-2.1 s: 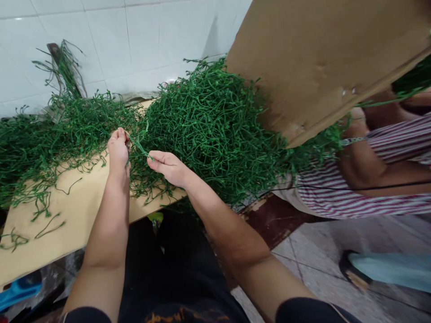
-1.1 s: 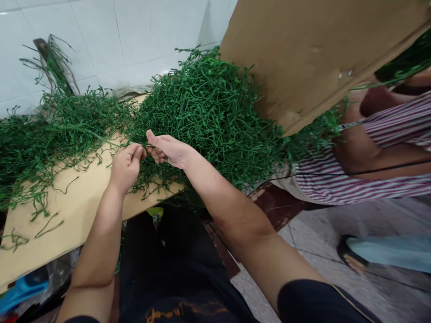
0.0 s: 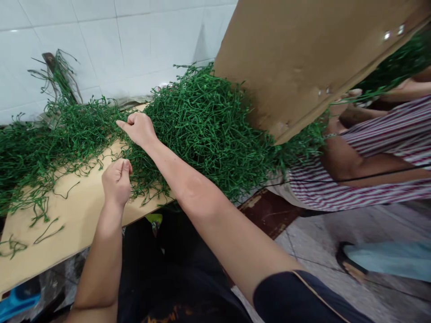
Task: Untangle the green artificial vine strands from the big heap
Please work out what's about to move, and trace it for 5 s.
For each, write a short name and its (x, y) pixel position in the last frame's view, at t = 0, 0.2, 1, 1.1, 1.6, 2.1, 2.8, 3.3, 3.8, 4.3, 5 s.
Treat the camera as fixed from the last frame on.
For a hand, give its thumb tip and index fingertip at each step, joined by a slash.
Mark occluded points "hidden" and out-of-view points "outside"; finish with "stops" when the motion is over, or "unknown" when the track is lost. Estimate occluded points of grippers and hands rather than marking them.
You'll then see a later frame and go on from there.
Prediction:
long green artificial vine strand: hidden hidden (130, 121) (109, 128) (91, 147) (58, 161) (82, 297) hidden hidden hidden hidden
small tangle of green vine strands: hidden hidden hidden hidden hidden hidden hidden hidden (16, 183) (97, 168) (111, 158)
left hand: (127, 161)/(130, 176) (127, 164)/(128, 178) (130, 174)/(127, 167) (125, 169)/(119, 157) (123, 143)/(127, 149) (92, 157)/(96, 164) (86, 286)/(91, 289) (35, 248)/(35, 242) outside (91, 159)/(83, 159) (110, 148)/(104, 150)
right hand: (116, 122)/(132, 129) (118, 125)/(136, 130) (140, 122)/(150, 131) (137, 135)/(150, 143) (137, 148)/(145, 159) (137, 161)/(135, 169) (145, 155)/(141, 162) (139, 160)/(138, 154) (139, 173)/(136, 170) (109, 157)/(106, 148) (111, 159)/(114, 165)

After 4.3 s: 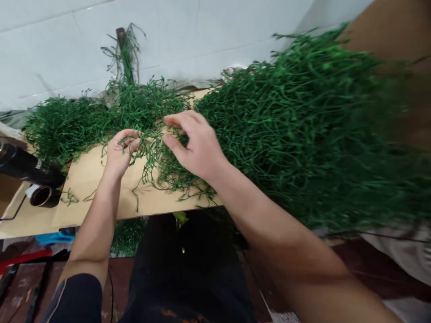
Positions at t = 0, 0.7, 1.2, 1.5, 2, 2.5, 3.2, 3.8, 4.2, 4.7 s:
small tangle of green vine strands: (145, 148) (161, 141) (159, 141) (156, 141) (159, 140) (173, 143) (233, 90) (185, 128) (176, 137) (191, 140)
left hand: (142, 137)/(134, 135) (163, 130)/(155, 131) (155, 127)/(156, 137) (151, 134)/(147, 147) (153, 120)/(152, 134) (134, 113)/(136, 126) (157, 184)/(150, 164) (180, 125)/(175, 116) (163, 111)/(172, 129) (117, 107)/(122, 125)
right hand: (164, 138)/(161, 128) (161, 141)/(162, 148) (167, 141)/(166, 143) (165, 143)/(165, 147) (167, 139)/(169, 146) (185, 141)/(190, 153) (231, 100)/(215, 115) (189, 136)/(186, 145) (178, 148)/(176, 155) (199, 144)/(193, 154)

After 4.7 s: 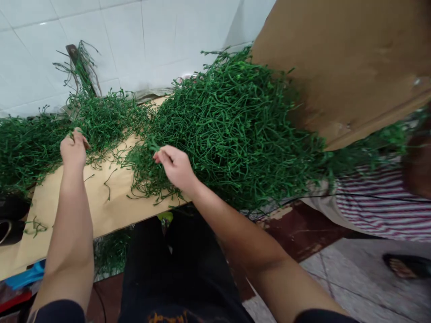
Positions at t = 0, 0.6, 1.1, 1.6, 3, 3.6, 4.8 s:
small tangle of green vine strands: (150, 151) (147, 140) (138, 152) (138, 154) hidden (142, 128) (133, 158)
left hand: (78, 126)/(86, 143) (114, 138)/(116, 152) (127, 139)/(132, 146) (139, 144)/(142, 153) (133, 144)/(132, 149) (144, 135)/(141, 141) (90, 132)/(87, 131)
right hand: (156, 153)/(154, 163) (147, 147)/(147, 148) (134, 160)/(147, 161) (132, 159)/(145, 161) unknown

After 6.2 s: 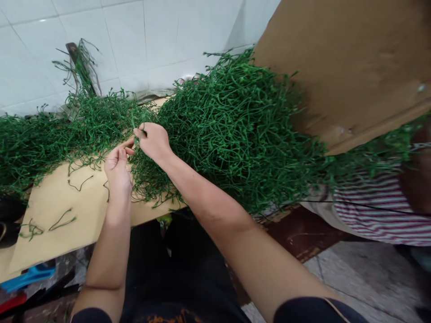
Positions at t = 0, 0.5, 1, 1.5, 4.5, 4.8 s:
small tangle of green vine strands: (137, 127) (130, 133) (128, 151) (142, 156) hidden hidden
left hand: (125, 145)/(131, 154) (106, 138)/(113, 142) (109, 141)/(113, 143) (81, 135)/(89, 139) (149, 150)/(147, 161) (165, 165)/(163, 180)
right hand: (136, 130)/(138, 139) (123, 144)/(136, 148) (128, 156)/(133, 161) (144, 157)/(148, 164) (144, 123)/(154, 132) (170, 103)/(170, 114)

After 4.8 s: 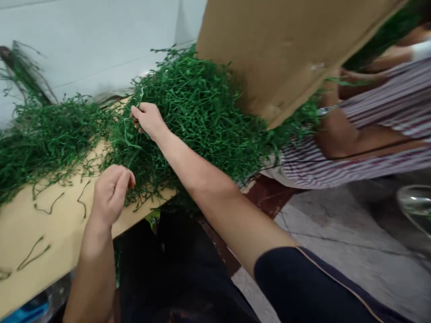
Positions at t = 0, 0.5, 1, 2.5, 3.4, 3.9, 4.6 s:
green artificial vine sprig: (133, 121) (113, 141) (117, 140) (124, 136) (124, 140) (125, 138) (116, 156)
left hand: (131, 171)/(134, 186) (109, 153)/(111, 152) (114, 158)/(117, 171) (125, 157)/(129, 170) (109, 165)/(109, 160) (128, 182)/(131, 190) (115, 155)/(121, 162)
right hand: (129, 107)/(131, 117) (112, 133)/(116, 139) (110, 132)/(118, 138) (122, 133)/(124, 142) (117, 157)/(121, 162) (126, 142)/(126, 151) (122, 173)/(124, 176)

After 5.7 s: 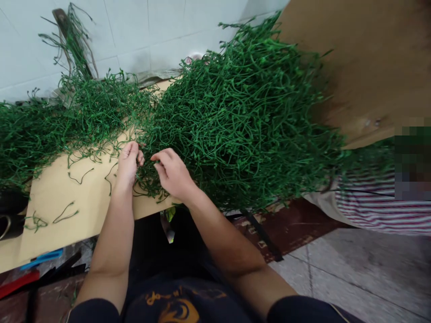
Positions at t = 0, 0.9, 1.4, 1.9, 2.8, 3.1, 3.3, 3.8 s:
green artificial vine sprig: (139, 135) (137, 137) (130, 136) (131, 147) (135, 143) (135, 144) (130, 141) (134, 146)
left hand: (138, 139)/(137, 148) (135, 139)/(135, 147) (129, 137)/(129, 142) unknown
right hand: (156, 164)/(150, 163) (144, 164)/(146, 170) (161, 139)/(167, 121) (137, 160)/(139, 168) (140, 141)/(143, 124) (136, 144)/(141, 137) (136, 144)/(141, 140) (133, 153)/(135, 158)

